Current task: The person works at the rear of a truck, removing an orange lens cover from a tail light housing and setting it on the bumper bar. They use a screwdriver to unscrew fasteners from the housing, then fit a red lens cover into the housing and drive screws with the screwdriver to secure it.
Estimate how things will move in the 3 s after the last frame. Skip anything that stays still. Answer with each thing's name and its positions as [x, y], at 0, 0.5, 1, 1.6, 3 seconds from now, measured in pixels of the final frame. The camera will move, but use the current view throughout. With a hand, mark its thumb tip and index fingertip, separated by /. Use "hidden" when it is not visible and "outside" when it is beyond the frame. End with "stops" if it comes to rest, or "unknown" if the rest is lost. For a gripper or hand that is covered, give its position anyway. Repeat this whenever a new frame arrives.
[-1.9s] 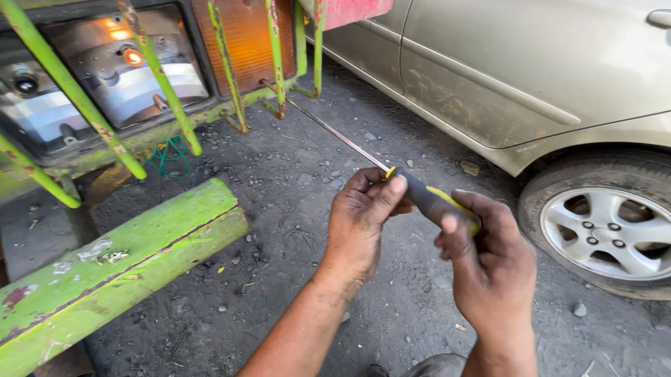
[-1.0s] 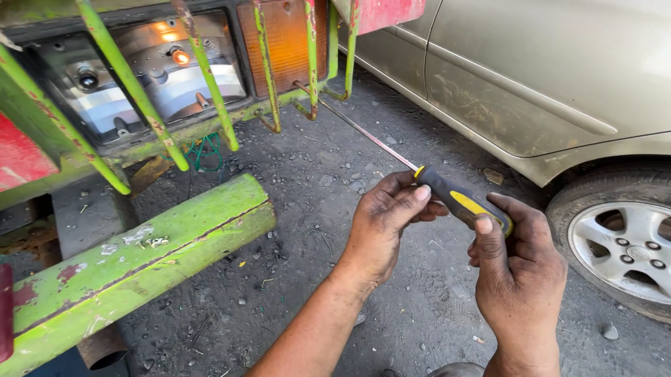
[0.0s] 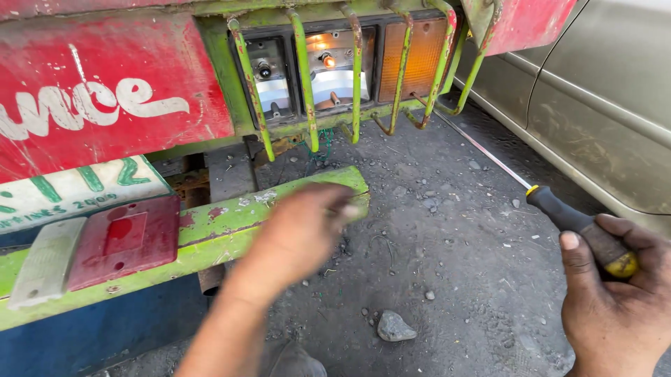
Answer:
small metal screw: hidden hidden hidden [462, 196] [444, 179]
left hand: [348, 218]/[352, 204] [284, 208]/[284, 203] [350, 204]/[345, 195] [457, 212]/[456, 200] [442, 191]/[437, 188]
right hand: [572, 241]/[617, 226] [571, 239]/[615, 225] [556, 242]/[601, 221] [550, 242]/[589, 219] [544, 243]/[582, 216]

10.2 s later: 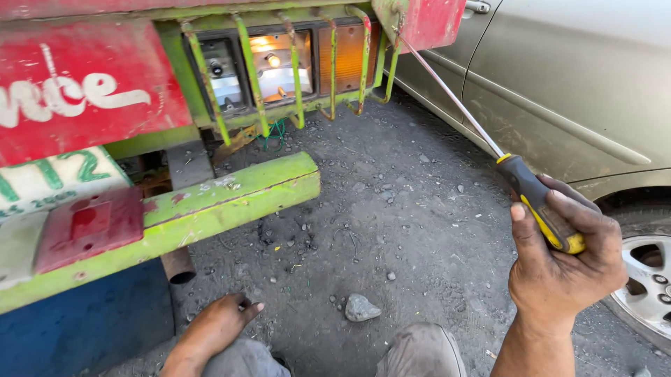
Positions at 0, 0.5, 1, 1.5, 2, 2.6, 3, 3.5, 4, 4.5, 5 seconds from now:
black and yellow screwdriver: [503, 158] [481, 134] [473, 121] [465, 113] [462, 97] stops
small metal screw: [396, 30] [379, 39] [365, 37] [367, 38] hidden hidden hidden hidden hidden hidden [351, 44]
right hand: [515, 210]/[558, 208] [498, 176]/[537, 168] [493, 158]/[533, 148] [483, 149]/[520, 139] [488, 132]/[536, 106] [502, 123]/[535, 98] [514, 102]/[522, 108] [515, 107]/[536, 101] [514, 107]/[535, 97] [505, 107]/[536, 102] [499, 118]/[539, 96]

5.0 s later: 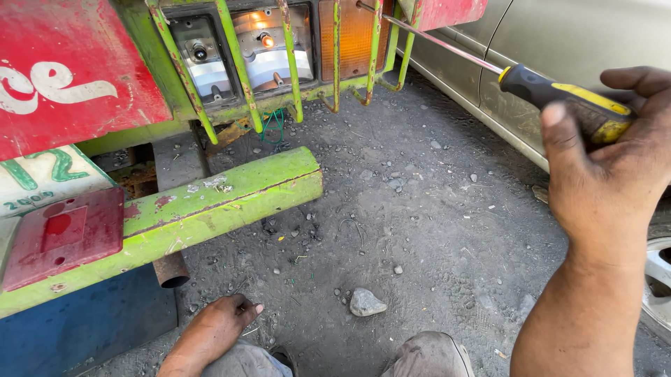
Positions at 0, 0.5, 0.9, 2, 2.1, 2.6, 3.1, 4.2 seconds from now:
black and yellow screwdriver: [504, 74] [510, 66] [510, 62] [521, 66] [522, 63] [526, 62] [578, 254] [462, 294]
small metal screw: hidden hidden hidden hidden hidden hidden [346, 146] [317, 148]
left hand: [257, 309]/[247, 321] [255, 308]/[246, 318] [256, 307]/[247, 315] [234, 191]/[229, 188] [234, 189]/[229, 187] [275, 189]/[269, 181] [340, 153]/[335, 147] [310, 152]/[324, 146]
right hand: [554, 106]/[620, 76] [564, 96]/[618, 79] [565, 98]/[616, 70] [579, 107]/[614, 78] [579, 104]/[622, 74] [589, 96]/[625, 68] [670, 220]/[635, 223] [563, 327]/[535, 327]

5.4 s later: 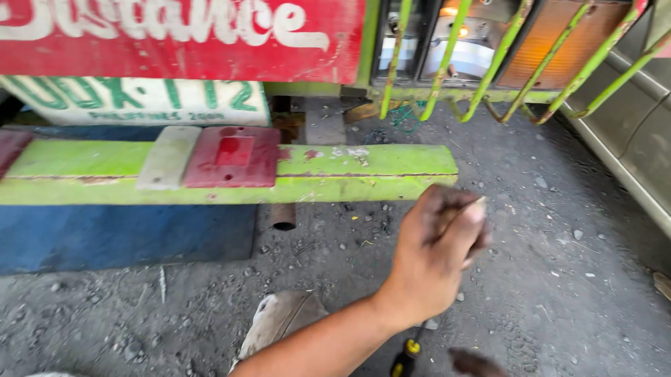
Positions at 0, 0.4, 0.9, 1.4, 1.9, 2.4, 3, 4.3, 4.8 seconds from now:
black and yellow screwdriver: [414, 341] [342, 350] [345, 340] [346, 342] [369, 367] outside outside hidden hidden
red tail light lens cover: [234, 156] [234, 156] [241, 152] [251, 152] [326, 170] [377, 282] [376, 281] [371, 43] [447, 33]
small metal screw: [481, 200] hidden hidden hidden hidden [269, 358] [270, 361] hidden hidden
left hand: [473, 215]/[471, 209] [379, 242]/[387, 240] [369, 237]/[379, 227] [375, 239]/[385, 240] [278, 256]/[283, 249] [273, 367]/[282, 358] [278, 375]/[270, 350] [343, 85]/[338, 88] [395, 68]/[402, 64]
right hand: [454, 374]/[460, 343] [291, 228]/[293, 152] [255, 207]/[251, 127] [267, 199]/[260, 121] [350, 276]/[329, 99] [392, 369]/[387, 232] [395, 363]/[385, 242] [466, 151]/[495, 132] [501, 83]/[515, 46]

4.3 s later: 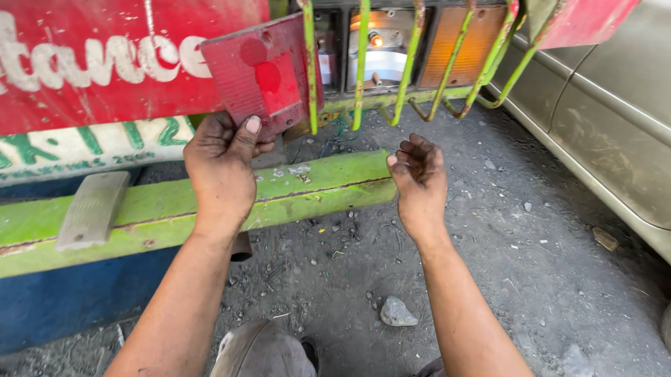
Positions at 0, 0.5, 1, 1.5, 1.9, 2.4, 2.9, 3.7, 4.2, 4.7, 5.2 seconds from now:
red tail light lens cover: [264, 80] [340, 59] [359, 58] [386, 58] [383, 51] [383, 52] [376, 51] [386, 51] stops
left hand: [252, 120]/[247, 124] [303, 95]/[310, 90] [297, 79]/[318, 79] [378, 121]/[345, 84] [387, 107]/[352, 73] [372, 95]/[351, 72] [371, 86]/[353, 69] [353, 84]/[357, 88] [351, 99]/[357, 92] [362, 99]/[364, 92] [357, 99]/[360, 90]
right hand: [387, 160]/[411, 138] [400, 94]/[408, 60] [383, 76]/[401, 44] [399, 48]/[417, 38] [389, 54]/[424, 45] [395, 77]/[421, 56] [388, 80]/[412, 52] [383, 104]/[418, 66] [381, 115]/[402, 84] [381, 117]/[399, 82] [393, 80]/[407, 37]

